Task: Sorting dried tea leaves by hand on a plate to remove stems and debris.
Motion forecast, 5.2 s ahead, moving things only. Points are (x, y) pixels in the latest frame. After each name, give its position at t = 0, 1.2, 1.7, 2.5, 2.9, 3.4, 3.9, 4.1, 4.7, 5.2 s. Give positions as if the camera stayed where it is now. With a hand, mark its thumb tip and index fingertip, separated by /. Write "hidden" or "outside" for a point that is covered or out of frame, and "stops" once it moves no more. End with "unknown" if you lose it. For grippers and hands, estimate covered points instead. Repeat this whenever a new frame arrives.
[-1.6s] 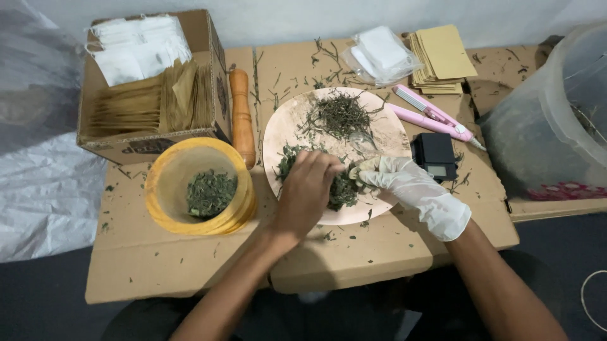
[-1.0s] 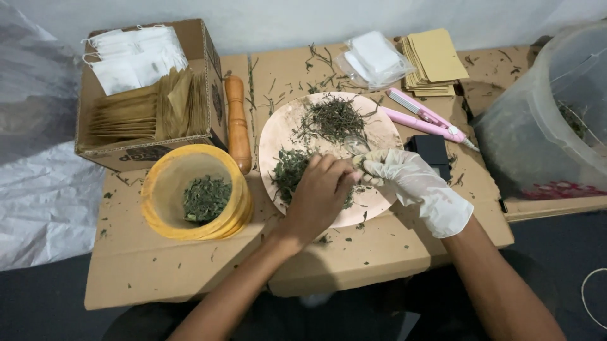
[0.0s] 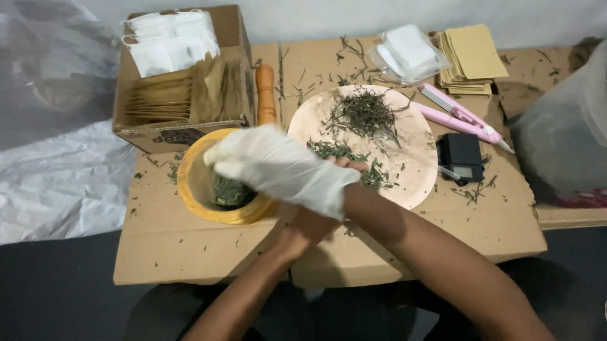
pile of dried green tea leaves: (341, 159) (357, 183) (347, 172) (361, 184) (356, 183) (351, 183) (359, 187) stops
left hand: (365, 183)/(366, 181) (355, 184)/(354, 180) (363, 186)/(359, 186) (355, 175)/(353, 176) (346, 178)/(344, 177) (343, 183)/(341, 181) (359, 180)/(355, 172) (358, 181)/(356, 175) (352, 175)/(350, 174) (350, 173)/(350, 171)
right hand: (222, 167)/(211, 158) (375, 190)/(375, 185) (379, 190)/(386, 196) (384, 162)/(388, 159) (380, 172)/(377, 157) (357, 191)/(357, 180) (369, 192)/(370, 185) (370, 187)/(369, 180) (356, 191)/(362, 179) (367, 174)/(367, 169)

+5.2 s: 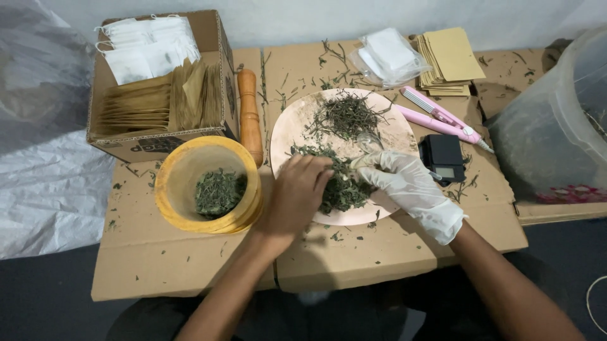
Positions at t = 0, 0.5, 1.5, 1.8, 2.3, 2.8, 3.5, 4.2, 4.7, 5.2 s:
pile of dried green tea leaves: (340, 185) (343, 187) (346, 186) (347, 185) (342, 189) (345, 185) (347, 186) (348, 183) (343, 182) (324, 168)
left hand: (332, 173)/(332, 171) (329, 181)/(334, 179) (341, 182)/(342, 176) (347, 186)/(344, 182) (345, 181)/(339, 177) (340, 173)/(333, 174) (339, 183)/(338, 181) (343, 182)/(340, 179) (332, 172)/(332, 174) (352, 188)/(352, 182)
right hand: (348, 174)/(348, 168) (366, 148)/(367, 133) (348, 175)/(349, 172) (353, 180)/(356, 175) (336, 184)/(344, 170) (366, 156)/(368, 142) (350, 191)/(349, 184) (366, 183)/(364, 183) (367, 179)/(371, 183) (358, 185)/(364, 186)

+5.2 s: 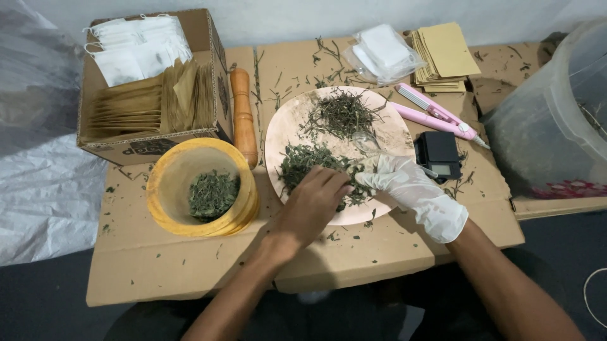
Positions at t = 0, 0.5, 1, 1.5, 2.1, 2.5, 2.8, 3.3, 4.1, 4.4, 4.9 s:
pile of dried green tea leaves: (321, 167) (338, 172) (343, 184) (343, 186) (346, 181) (334, 177) (344, 191) (334, 202) (331, 184) stops
pinch of dried tea leaves: hidden hidden hidden hidden (369, 165) (360, 166) (270, 143) (193, 196) hidden hidden hidden
left hand: (349, 186)/(348, 181) (345, 180)/(341, 176) (353, 139)/(348, 141) (350, 131)/(353, 124) (338, 175)/(335, 170) (344, 182)/(340, 170) (334, 180)/(328, 186) (323, 175)/(316, 182) (322, 184)/(326, 180) (319, 180)/(327, 175) (316, 180)/(328, 173)
right hand: (355, 184)/(361, 184) (361, 178)/(365, 179) (363, 180)/(370, 185) (363, 174)/(372, 176) (369, 171)/(375, 171) (349, 163)/(357, 166) (259, 146)/(270, 145) (217, 163)/(205, 155) (341, 194)/(339, 190) (339, 189)/(342, 181) (338, 198)/(333, 191)

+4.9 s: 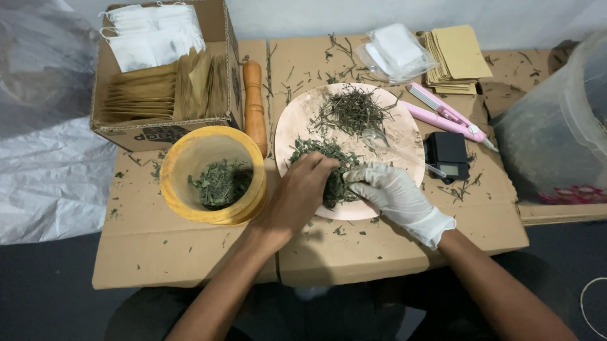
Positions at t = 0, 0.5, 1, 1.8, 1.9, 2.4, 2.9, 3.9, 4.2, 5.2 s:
pile of dried green tea leaves: (338, 174) (343, 178) (335, 193) (340, 175) (340, 179) (334, 177) (336, 175) (341, 176) (345, 178) (347, 178)
pinch of dried tea leaves: hidden (366, 166) (244, 144) hidden hidden hidden hidden hidden hidden hidden
left hand: (325, 175)/(337, 169) (325, 175)/(334, 173) (325, 178)/(322, 185) (326, 175)/(326, 174) (323, 176)/(325, 173) (324, 179)/(323, 178) (320, 176)/(321, 178) (321, 178)/(322, 177) (332, 175)/(329, 167) (334, 172)/(332, 173)
right hand: (346, 193)/(342, 186) (361, 174)/(364, 165) (244, 145)/(243, 129) (358, 171)/(350, 165) (356, 172)/(349, 167) (343, 176)/(339, 165) (349, 174)/(346, 166) (351, 164)/(349, 154) (349, 163)/(349, 154) (365, 155)/(371, 151)

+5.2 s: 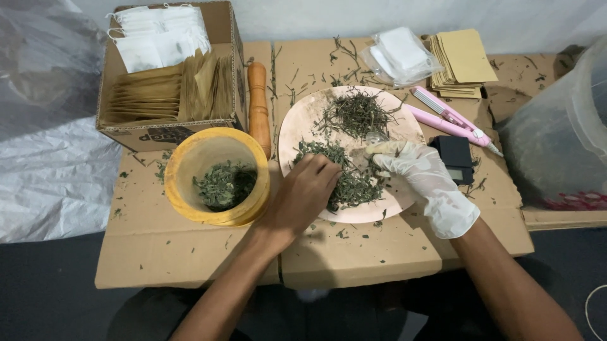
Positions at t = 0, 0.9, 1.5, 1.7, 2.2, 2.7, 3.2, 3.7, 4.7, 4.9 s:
pile of dried green tea leaves: (351, 181) (326, 200) (345, 179) (342, 175) (342, 173) (341, 176) (341, 171) (347, 180) stops
pinch of dried tea leaves: (372, 163) (252, 139) hidden hidden hidden hidden hidden hidden hidden hidden
left hand: (339, 175)/(336, 176) (323, 178)/(321, 175) (334, 181)/(332, 174) (339, 183)/(333, 178) (337, 182)/(330, 181) (337, 181)/(332, 180) (343, 183)/(340, 177) (337, 177)/(334, 168) (335, 178)/(335, 173) (336, 177)/(335, 174)
right hand: (370, 159)/(375, 154) (264, 142)/(260, 126) (357, 175)/(356, 154) (361, 182)/(361, 175) (355, 188)/(350, 182) (353, 183)/(347, 171) (355, 183)/(349, 174) (370, 144)/(376, 125) (357, 179)/(359, 172) (361, 178)/(361, 171)

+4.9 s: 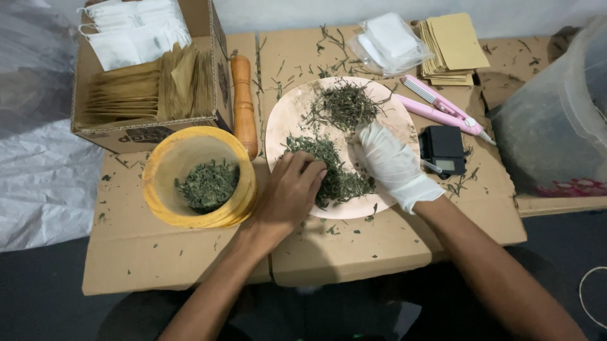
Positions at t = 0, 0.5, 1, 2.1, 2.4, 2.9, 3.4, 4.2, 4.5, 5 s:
pile of dried green tea leaves: (334, 173) (333, 174) (318, 162) (323, 162) (323, 162) (315, 157) (315, 157) (331, 176) (332, 176) (327, 166)
left hand: (324, 174)/(323, 170) (323, 174)/(321, 171) (344, 201)/(335, 196) (331, 182)/(337, 181) (329, 178)/(333, 177) (334, 169)/(338, 166) (332, 174)/(329, 171) (327, 166)/(325, 164) (326, 169)/(324, 171) (330, 186)/(329, 179)
right hand: (351, 173)/(350, 166) (354, 184)/(359, 181) (355, 192)/(348, 184) (356, 188)/(352, 178) (350, 188)/(347, 177) (331, 187)/(330, 173) (330, 185)/(327, 172) (352, 183)/(346, 175) (349, 178)/(351, 175) (350, 182)/(347, 179)

